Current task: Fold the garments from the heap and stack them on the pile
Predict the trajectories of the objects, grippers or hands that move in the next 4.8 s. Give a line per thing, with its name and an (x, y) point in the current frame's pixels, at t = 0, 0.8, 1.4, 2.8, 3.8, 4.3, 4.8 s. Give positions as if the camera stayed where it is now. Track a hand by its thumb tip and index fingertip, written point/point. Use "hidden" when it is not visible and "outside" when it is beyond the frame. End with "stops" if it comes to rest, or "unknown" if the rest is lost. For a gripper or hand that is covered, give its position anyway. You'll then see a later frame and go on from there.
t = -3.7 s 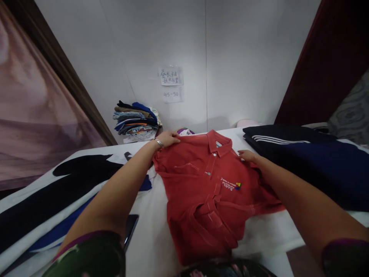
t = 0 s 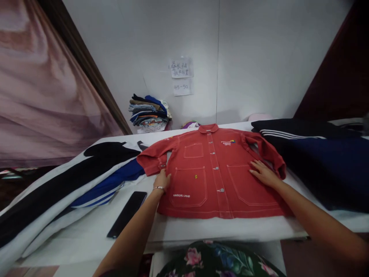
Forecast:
red button-up jacket: (214, 169) (216, 170) (215, 170) (213, 172) (217, 168) (209, 168) (207, 168)
left hand: (169, 173)/(165, 169) (168, 187)/(162, 183) (165, 191)/(161, 186) (226, 155)/(229, 161) (212, 77)/(217, 84) (193, 76)/(200, 83) (193, 83)/(194, 87)
right hand: (252, 171)/(250, 163) (276, 180)/(276, 172) (278, 186)/(279, 181) (236, 176)/(234, 181) (279, 189)/(275, 178) (220, 198)/(214, 191) (222, 187)/(220, 176)

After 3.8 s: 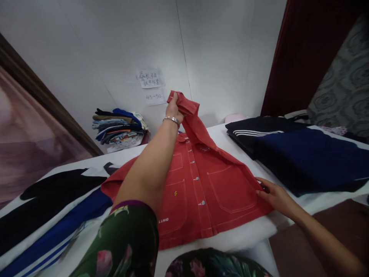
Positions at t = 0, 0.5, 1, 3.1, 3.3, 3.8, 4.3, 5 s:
red button-up jacket: (195, 182) (186, 184) (184, 184) (188, 187) (188, 186) (188, 183) (188, 179) (186, 183)
left hand: (175, 89)/(183, 95) (155, 89)/(165, 95) (155, 96)/(158, 100) (181, 159)/(181, 158) (182, 159)/(182, 159) (183, 161)/(183, 160) (194, 165)/(191, 159) (189, 168)/(187, 164)
right hand: (256, 189)/(251, 178) (203, 214)/(197, 207) (205, 199)/(203, 186) unknown

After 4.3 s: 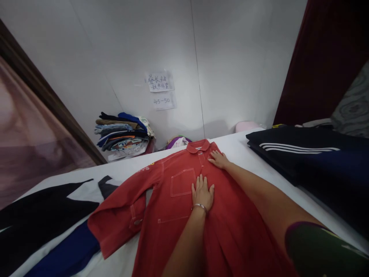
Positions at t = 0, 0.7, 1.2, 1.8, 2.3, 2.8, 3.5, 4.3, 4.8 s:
red button-up jacket: (205, 204) (206, 215) (206, 218) (203, 216) (204, 212) (203, 217) (203, 215) (205, 223) (205, 213)
left hand: (212, 186)/(208, 177) (207, 191)/(204, 185) (214, 207)/(211, 202) (202, 192)/(200, 189) (203, 176)/(202, 176) (197, 167)/(201, 167) (196, 181)/(197, 181) (215, 184)/(208, 174) (222, 189)/(212, 176)
right hand: (208, 160)/(209, 154) (259, 262)/(248, 231) outside outside outside outside outside outside/(261, 267) (212, 169)/(213, 159)

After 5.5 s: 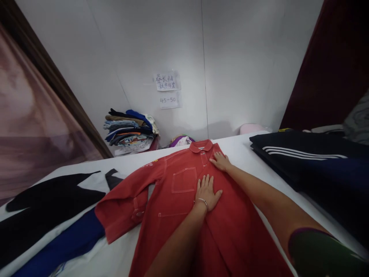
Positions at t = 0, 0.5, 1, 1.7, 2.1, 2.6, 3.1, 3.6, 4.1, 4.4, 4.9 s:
red button-up jacket: (202, 204) (202, 211) (204, 219) (204, 219) (204, 214) (205, 214) (210, 219) (206, 216) (210, 215) (206, 215) (205, 214)
left hand: (222, 190)/(212, 177) (223, 189)/(214, 174) (245, 230)/(233, 208) (206, 189)/(199, 182) (200, 186)/(197, 185) (196, 184)/(191, 181) (211, 187)/(205, 180) (221, 196)/(214, 185) (208, 192)/(201, 184) (125, 208)/(109, 201) (125, 217)/(103, 216)
right hand: (210, 160)/(213, 154) outside/(256, 246) outside outside outside outside outside outside/(243, 246) outside/(246, 247) unknown

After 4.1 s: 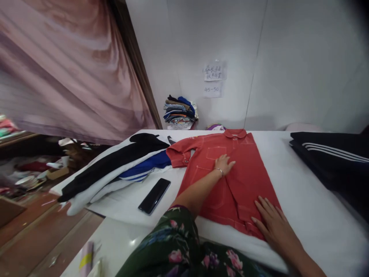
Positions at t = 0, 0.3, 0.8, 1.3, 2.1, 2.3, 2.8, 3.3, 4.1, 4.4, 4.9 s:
red button-up jacket: (231, 175) (228, 175) (227, 174) (226, 175) (227, 176) (228, 177) (231, 178) (239, 176) stops
left hand: (233, 161)/(228, 157) (180, 153)/(173, 146) (178, 158)/(168, 154) (173, 149)/(172, 148) (210, 178)/(212, 171) (191, 180)/(188, 170) (202, 177)/(202, 174) (247, 193)/(244, 190) (223, 174)/(228, 176) (227, 180)/(227, 177) (221, 184)/(215, 174)

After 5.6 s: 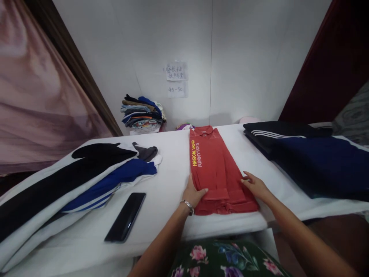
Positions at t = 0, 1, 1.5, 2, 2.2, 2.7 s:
red button-up jacket: (216, 168) (193, 180) (195, 180) stops
left hand: (206, 189)/(193, 172) (164, 197)/(157, 183) (163, 198)/(157, 183) (153, 174)/(161, 165) (161, 173)/(166, 165) (197, 190)/(198, 178)
right hand: (242, 179)/(242, 171) (224, 159)/(230, 153) unknown

